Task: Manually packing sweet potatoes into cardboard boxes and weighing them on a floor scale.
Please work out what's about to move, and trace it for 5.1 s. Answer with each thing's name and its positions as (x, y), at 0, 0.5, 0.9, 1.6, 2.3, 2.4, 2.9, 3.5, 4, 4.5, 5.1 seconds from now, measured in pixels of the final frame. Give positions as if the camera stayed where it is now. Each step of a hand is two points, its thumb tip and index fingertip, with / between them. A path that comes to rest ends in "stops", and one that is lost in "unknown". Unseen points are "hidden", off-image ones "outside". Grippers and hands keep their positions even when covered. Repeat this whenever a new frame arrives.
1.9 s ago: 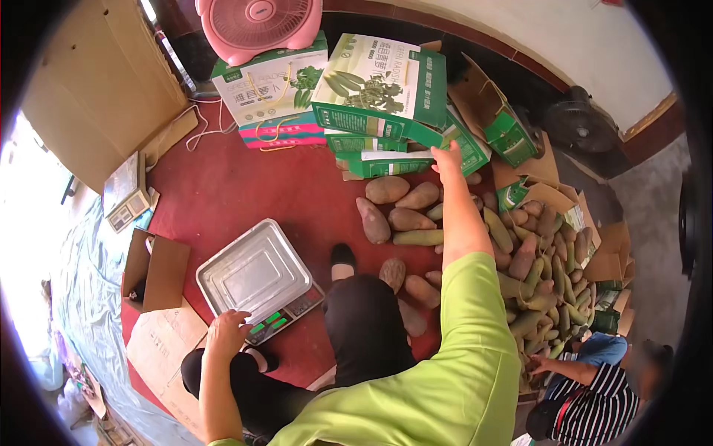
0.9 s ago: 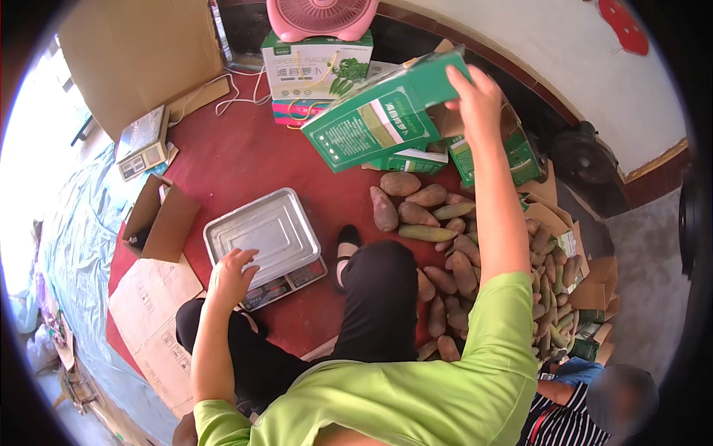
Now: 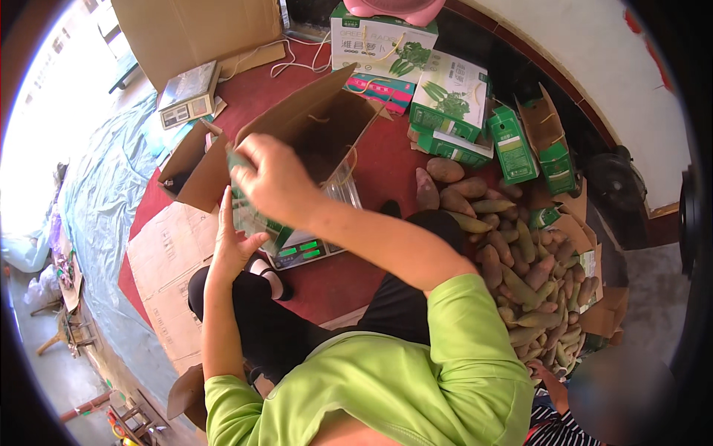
green and white cardboard gift box: (303, 151) (275, 191) (276, 183) (286, 177) (306, 176) (308, 176) (300, 174) (300, 176) (298, 178) (287, 175) (280, 173)
plump brownish sweet potato: hidden hidden hidden hidden (495, 311) (495, 311) (495, 311) (495, 311) (479, 293) (478, 227) (294, 159)
left hand: (271, 234)/(237, 193) (228, 218)/(213, 201) (206, 208)/(194, 197) (233, 223)/(223, 197) (238, 223)/(243, 210) (240, 223)/(246, 209) (226, 229)/(237, 208) (229, 228)/(240, 207) (239, 231)/(247, 210) stops
right hand: (239, 166)/(241, 159) (317, 128)/(296, 118) (357, 153)/(346, 155) (335, 182)/(333, 183) (453, 264)/(452, 264) (446, 285)/(446, 285) (451, 295)/(452, 292) (471, 310)/(474, 304) (473, 309)/(477, 292) (483, 237)/(503, 212) (293, 179)/(300, 144)

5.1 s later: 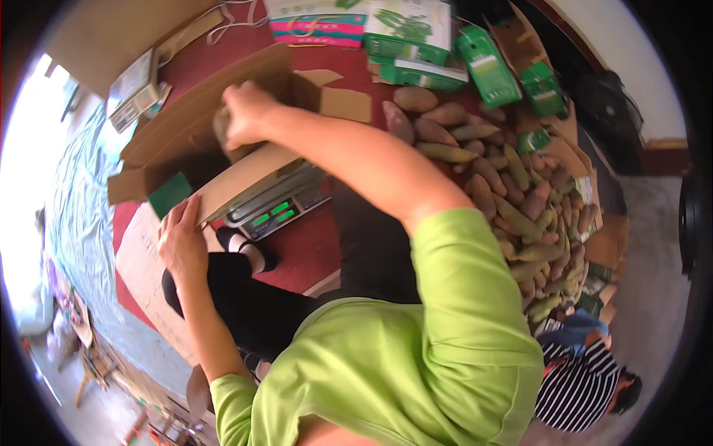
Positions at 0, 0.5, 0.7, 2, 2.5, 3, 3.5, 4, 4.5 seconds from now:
green and white cardboard gift box: (217, 145) (240, 144) (238, 142) (240, 140) (228, 138) (225, 137) (211, 150) (230, 143) (232, 142)
plump brownish sweet potato: (224, 126) hidden hidden (300, 119) stops
large brown sweet potato: (481, 195) (481, 195) (481, 195) (464, 200) (439, 153) (384, 77) (233, 120) hidden hidden
left hand: (194, 220)/(197, 193) (187, 218)/(191, 195) (184, 219)/(189, 195) (186, 223)/(191, 194) (189, 197)/(187, 175) (186, 181)/(179, 176) (185, 232)/(164, 203) (198, 231)/(171, 198) (177, 216)/(166, 199)
right hand: (234, 147)/(235, 106) (272, 112)/(270, 99) (389, 100)/(392, 89) (459, 208)/(468, 210) (453, 170)/(450, 164) (426, 100)/(414, 76) (254, 116)/(256, 92) (234, 157)/(231, 149) (403, 116)/(403, 103)

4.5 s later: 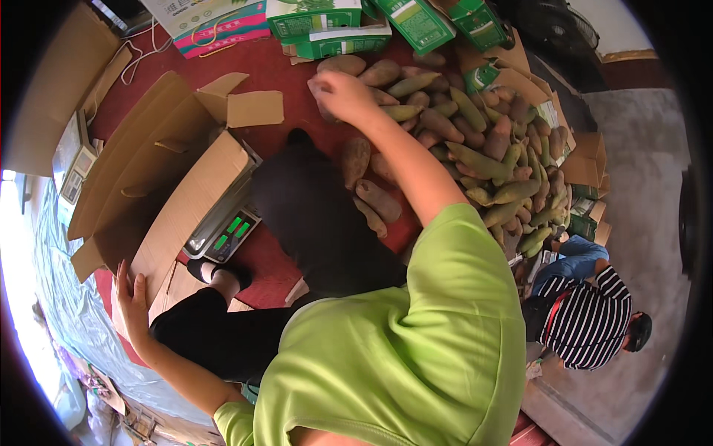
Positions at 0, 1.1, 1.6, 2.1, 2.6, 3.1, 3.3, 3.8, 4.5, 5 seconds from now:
green and white cardboard gift box: (162, 184) (162, 188) (160, 192) (152, 198) (151, 196) (161, 180) (154, 190) (160, 187) (161, 183) (159, 191)
long green sweet potato: (479, 162) (459, 162) (388, 103) (136, 196) hidden hidden hidden hidden (175, 181) (175, 181)
slender reddish-brown sweet potato: (441, 125) (441, 125) (441, 125) (441, 125) (441, 125) (441, 125) (441, 125) (420, 139) (391, 162) (238, 97)
right hand: (321, 94)/(319, 80) (461, 192)/(478, 182) (408, 137)/(409, 118) (172, 176)/(166, 163) (154, 169)/(142, 158) (423, 148)/(426, 140) (430, 170)/(443, 153) (420, 159)/(436, 152) (412, 159)/(415, 160) (324, 67)/(323, 58)

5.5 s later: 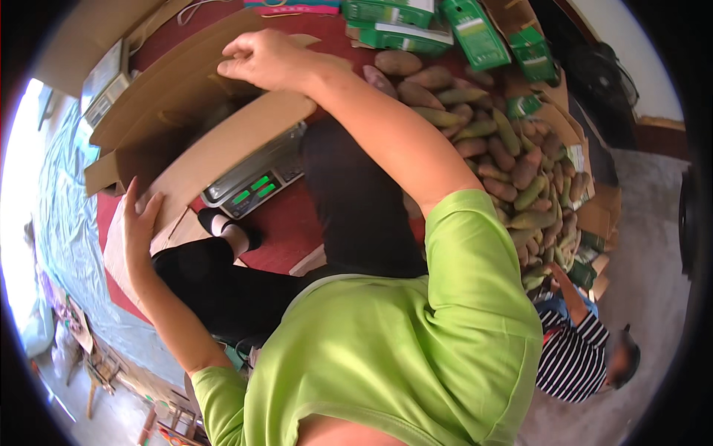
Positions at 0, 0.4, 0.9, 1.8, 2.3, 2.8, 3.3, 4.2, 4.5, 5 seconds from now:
green and white cardboard gift box: (200, 128) (201, 120) (205, 109) (205, 111) (198, 120) (200, 127) (201, 131) (208, 120) (200, 115) (207, 109)
oval tan sweet potato: (456, 250) (456, 250) (456, 250) (451, 249) (441, 223) (378, 55) (199, 110) (203, 122) stops
left hand: (156, 194)/(137, 178) (147, 190)/(134, 175) (129, 188)/(127, 180) (130, 192)/(126, 183) (153, 197)/(134, 181) (162, 198)/(151, 186) (159, 198)/(153, 188) (128, 197)/(130, 187) (117, 199)/(119, 187) (114, 191)/(123, 183)
right hand: (229, 70)/(238, 55) (425, 166)/(427, 163) (419, 238)/(419, 237) (445, 262)/(462, 251) (441, 242)/(455, 224) (377, 86)/(385, 38) (214, 113)/(193, 85) (404, 130)/(408, 124) (434, 204)/(437, 202) (441, 222)/(454, 220)

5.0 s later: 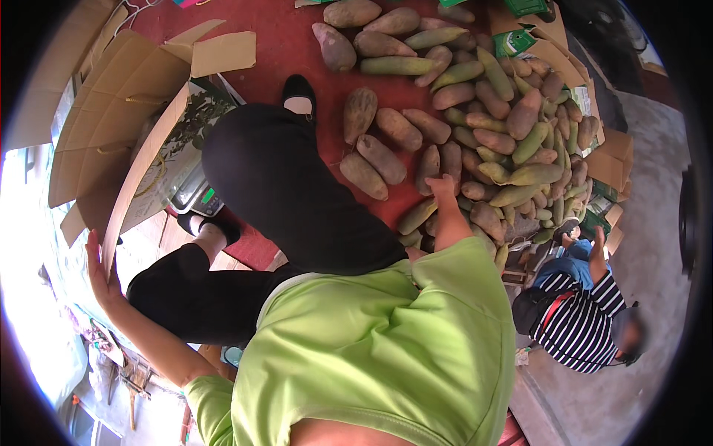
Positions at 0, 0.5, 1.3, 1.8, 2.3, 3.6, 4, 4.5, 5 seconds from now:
green and white cardboard gift box: (134, 139) (123, 146) (131, 170) (131, 170) (131, 170) (131, 170) (131, 170) (93, 184) (73, 228)
tapered brown sweet potato: (428, 169) (419, 160) (398, 123) (126, 82) (100, 178) hidden hidden hidden hidden
left hand: (85, 245)/(92, 232) (85, 253)/(90, 240) (88, 249)/(88, 235) (90, 247)/(89, 233) (90, 246)/(89, 231) (82, 252)/(83, 241) (79, 256)/(79, 248) (122, 237)/(108, 229) (87, 252)/(86, 252)
right hand: (428, 177)/(443, 172) (406, 166)/(420, 170) (423, 121)/(426, 116) (175, 48)/(183, 14) (119, 152)/(119, 122) (307, 54)/(307, 49) (263, 16)/(262, 12) (118, 41)/(108, 25) (70, 97)/(69, 85)

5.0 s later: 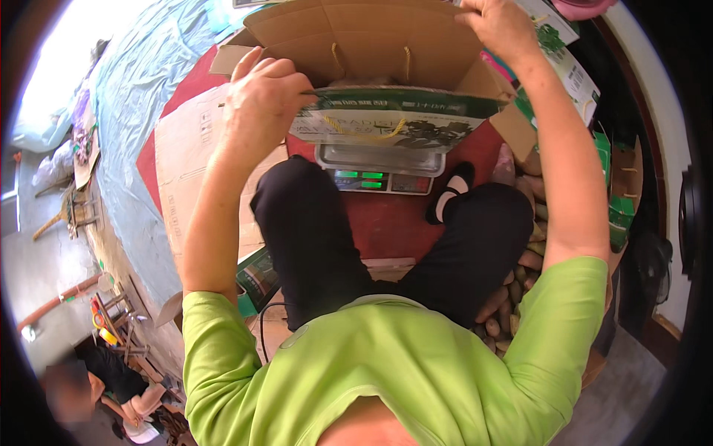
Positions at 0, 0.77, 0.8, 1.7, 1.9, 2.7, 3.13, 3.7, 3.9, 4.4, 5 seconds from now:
green and white cardboard gift box: (373, 78) (189, 211) (190, 215) (187, 253) stops
open green cardboard gift box: (624, 195) (624, 195) (624, 195) (624, 195) (624, 195) (633, 199) (631, 190) (637, 210) (641, 236) (611, 260) (623, 229)
left hand: (305, 95)/(304, 93) (153, 258)/(152, 260) (155, 264)/(155, 265) (298, 154)/(312, 137) (418, 171)/(432, 161) (359, 171)/(362, 160) (348, 170)/(352, 160) (350, 170)/(356, 156) (349, 169)/(355, 153) (354, 176)/(359, 158) (376, 162)/(389, 134)
right hand: (462, 19)/(466, 12) (199, 155)/(199, 141) (199, 166)/(199, 153) (508, 123)/(509, 122) (529, 169)/(529, 174) (605, 218)/(612, 220) (623, 200)/(634, 205) (643, 224)/(650, 225) (633, 273)/(644, 272) (600, 311)/(602, 312) (656, 269)/(657, 264)

